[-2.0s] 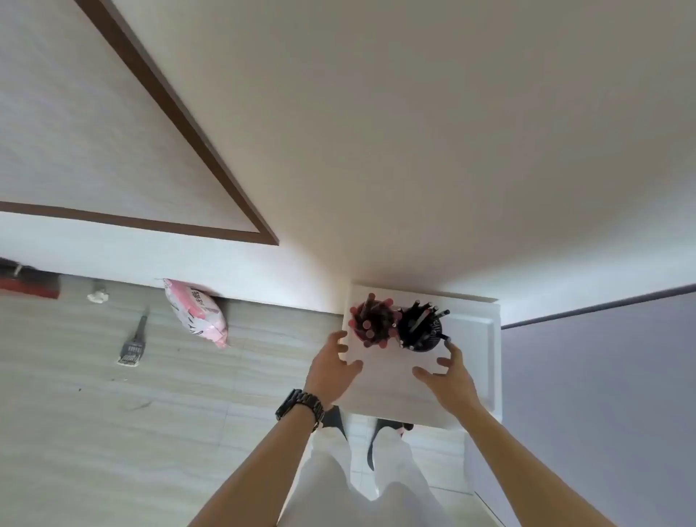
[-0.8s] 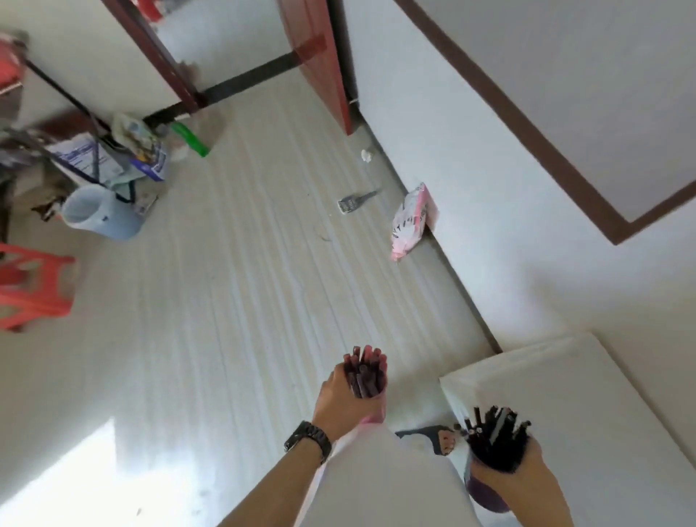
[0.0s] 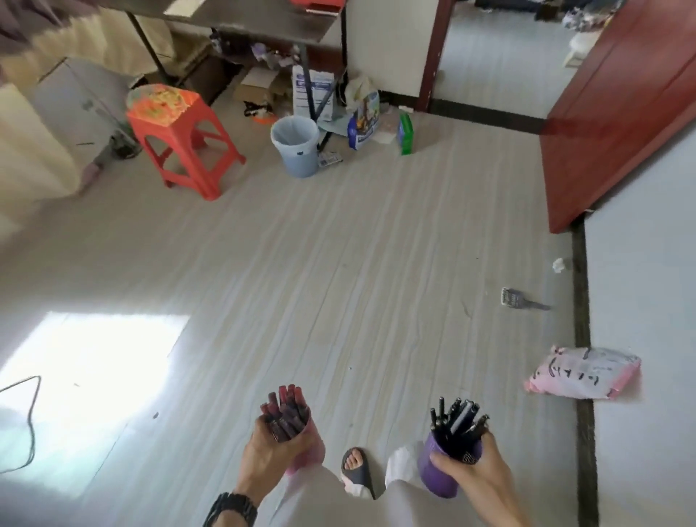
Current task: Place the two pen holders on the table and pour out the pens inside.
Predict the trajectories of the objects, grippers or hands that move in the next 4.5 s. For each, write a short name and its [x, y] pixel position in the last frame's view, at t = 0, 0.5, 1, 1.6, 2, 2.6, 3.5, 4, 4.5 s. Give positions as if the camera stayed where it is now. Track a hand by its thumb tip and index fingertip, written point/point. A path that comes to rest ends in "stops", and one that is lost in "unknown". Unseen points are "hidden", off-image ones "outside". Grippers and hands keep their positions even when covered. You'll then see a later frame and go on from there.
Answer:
pink mesh pen holder: [306, 448] [276, 328] [247, 215] [190, 115] [179, 98] [165, 44] outside outside outside
purple mesh pen holder: [443, 469] [383, 279] [306, 158] [275, 124] [250, 79] [222, 28] outside outside outside
bunch of red markers: [285, 412] [254, 312] [225, 211] [174, 112] [163, 98] [155, 45] outside outside outside
bunch of black pens: [458, 426] [391, 252] [311, 139] [286, 110] [258, 68] [237, 21] outside outside outside
left hand: [314, 434]/[285, 423] [283, 312]/[263, 318] [248, 204]/[230, 213] [192, 108]/[179, 106] [179, 90]/[168, 94] [166, 33]/[158, 43] outside outside outside
right hand: [432, 458]/[457, 435] [371, 272]/[392, 261] [296, 150]/[311, 145] [265, 113]/[284, 112] [241, 70]/[256, 70] [223, 3]/[237, 13] outside outside outside

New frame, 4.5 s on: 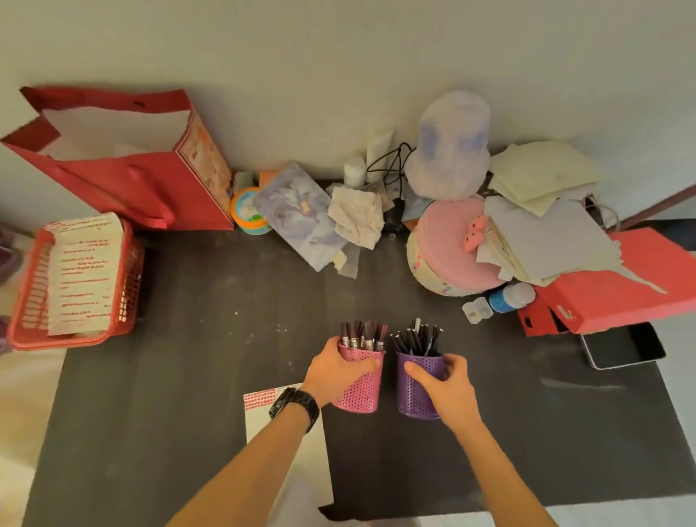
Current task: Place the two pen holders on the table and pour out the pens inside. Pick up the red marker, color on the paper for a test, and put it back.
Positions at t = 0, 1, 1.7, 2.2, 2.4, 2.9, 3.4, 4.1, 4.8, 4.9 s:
pink mesh pen holder: [360, 381] [363, 423] [190, 344] [192, 322] [195, 322] [199, 330] stops
purple mesh pen holder: [419, 386] [419, 420] [282, 344] [259, 312] [261, 313] [258, 323] stops
bunch of red markers: [362, 337] [371, 326] stops
bunch of black pens: [418, 339] [418, 322] stops
red marker: hidden [351, 344] [351, 344] [351, 344] [351, 344] [351, 344] [351, 344] [351, 344] [332, 395] [329, 402]
red marker cap: hidden [355, 364] [355, 364] [355, 364] [355, 364] [355, 364] [355, 364] [355, 364] [339, 415] [336, 422]
left hand: [379, 361]/[352, 346] [394, 394]/[366, 384] [208, 353]/[164, 322] [215, 341]/[168, 308] [215, 341]/[171, 311] [221, 362]/[179, 334] [251, 458]/[240, 412] [281, 446]/[274, 402] stops
right hand: [405, 368]/[435, 356] [412, 390]/[419, 402] [261, 374]/[286, 320] [242, 339]/[270, 289] [242, 340]/[272, 298] [271, 369]/[299, 324] [317, 459]/[325, 428] [341, 414]/[341, 398] [329, 330]/[346, 326] [331, 334]/[343, 340]

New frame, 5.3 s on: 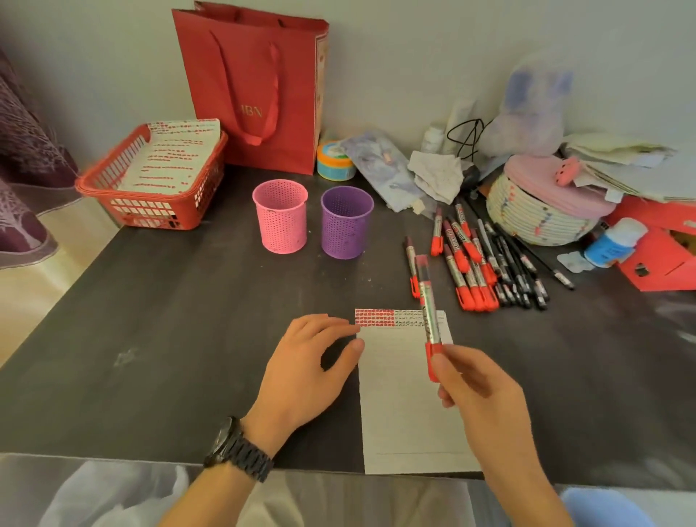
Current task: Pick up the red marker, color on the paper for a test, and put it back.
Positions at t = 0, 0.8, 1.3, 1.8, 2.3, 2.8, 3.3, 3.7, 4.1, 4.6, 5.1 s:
red marker: [430, 315] [412, 377] [450, 399] [472, 361] [490, 329] [429, 288] [410, 306] [418, 309] [413, 312] stops
red marker cap: [435, 361] [377, 417] [355, 382] [335, 351] [317, 321] [338, 284] [344, 288] stops
left hand: [361, 339]/[360, 322] [405, 370]/[428, 369] [411, 373]/[393, 409] [392, 379]/[374, 439] [352, 328]/[332, 330] [352, 299]/[347, 284] [360, 306]/[349, 286] [359, 302]/[347, 279] [359, 304]/[346, 275] stops
right hand: [432, 362]/[430, 351] [462, 381]/[438, 361] [472, 368]/[457, 379] [456, 360]/[476, 410] [541, 303]/[486, 317] [390, 273]/[393, 289] [375, 283]/[380, 302] [381, 291]/[393, 312] [376, 295]/[387, 314] [375, 297]/[384, 316] [374, 299]/[381, 316]

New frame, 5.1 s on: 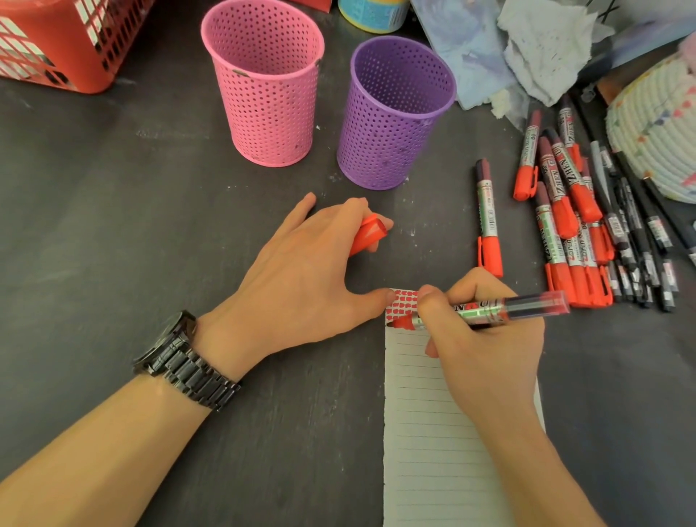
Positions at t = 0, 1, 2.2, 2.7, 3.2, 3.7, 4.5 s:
red marker: [480, 312] [481, 311] [507, 296] [573, 368] [536, 371] [511, 395] outside
red marker cap: [368, 234] [367, 234] [363, 244] [390, 348] [393, 345] [404, 372] outside
left hand: [403, 295]/[381, 223] [404, 296]/[381, 223] [385, 247]/[385, 248] [419, 376]/[416, 327] [422, 371]/[436, 320] [427, 389]/[432, 339] unknown
right hand: [424, 282]/[436, 318] [429, 280]/[440, 317] [504, 266]/[463, 265] [575, 366]/[543, 355] [527, 361]/[525, 365] [531, 421]/[496, 369] outside

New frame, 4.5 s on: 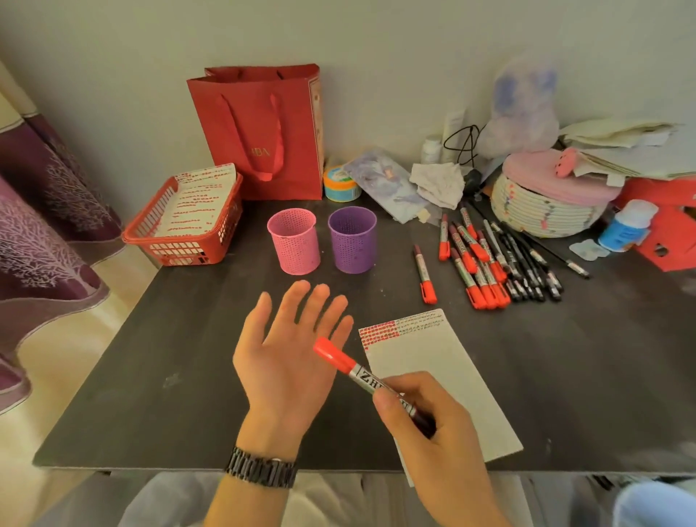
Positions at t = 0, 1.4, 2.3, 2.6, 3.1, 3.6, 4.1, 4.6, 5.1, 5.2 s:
red marker: [375, 385] [404, 371] [263, 352] [250, 355] [251, 363] stops
red marker: [423, 274] [423, 274] [423, 274] [423, 274] [428, 291] [486, 401] [459, 430] [547, 363] [431, 310] [432, 304]
red marker cap: [334, 355] [361, 380] [254, 382] [247, 387] [235, 395] stops
red marker cap: [428, 292] [428, 292] [428, 292] [425, 304] [417, 327] hidden hidden hidden [358, 345] [361, 346]
left hand: [279, 294]/[317, 281] [387, 379]/[397, 369] [264, 358]/[254, 349] [248, 366]/[239, 355] [314, 357]/[312, 332] [453, 386]/[436, 433] [429, 400]/[418, 453] [337, 362]/[340, 416] [387, 364]/[365, 322] [388, 365]/[368, 322]
right hand: [382, 397]/[375, 379] [401, 382]/[416, 328] [433, 356]/[436, 331] [408, 276]/[425, 258] [419, 308]/[414, 284] [478, 374]/[473, 386] [485, 368]/[505, 417] [585, 310]/[591, 353] [435, 286]/[424, 304] [406, 290]/[408, 305]

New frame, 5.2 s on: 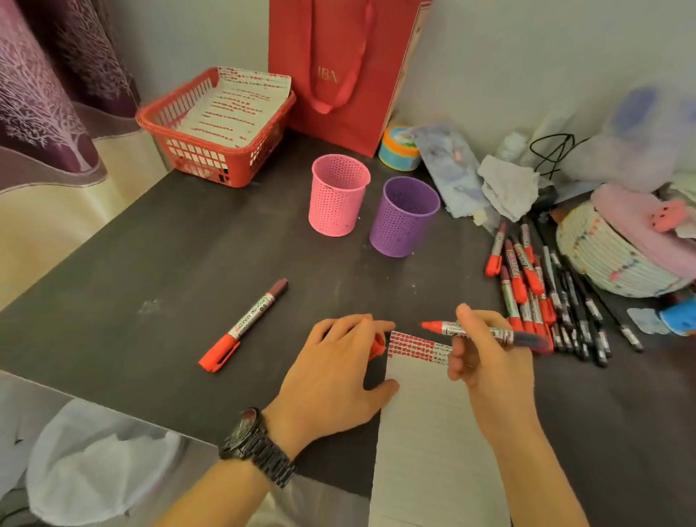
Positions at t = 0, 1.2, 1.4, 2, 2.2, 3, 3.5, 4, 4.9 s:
red marker: [485, 335] [453, 349] [454, 350] [455, 350] [454, 350] [503, 347] [483, 378] [480, 376] [442, 377]
red marker cap: [376, 347] [374, 343] [374, 342] [373, 343] [373, 343] [372, 340] [370, 346] [386, 354] [395, 365]
left hand: [404, 382]/[395, 323] [398, 373]/[390, 335] [400, 374]/[390, 338] [398, 374]/[391, 338] [398, 374]/[390, 337] [402, 364]/[389, 345] [381, 351]/[383, 333] [400, 368]/[408, 343] [407, 373]/[414, 349]
right hand: [458, 307]/[455, 325] [425, 328]/[430, 348] [425, 327]/[431, 347] [426, 325]/[432, 345] [427, 328]/[431, 347] [530, 347]/[476, 324] [496, 372]/[481, 371] [507, 364]/[478, 367] [457, 374]/[448, 371]

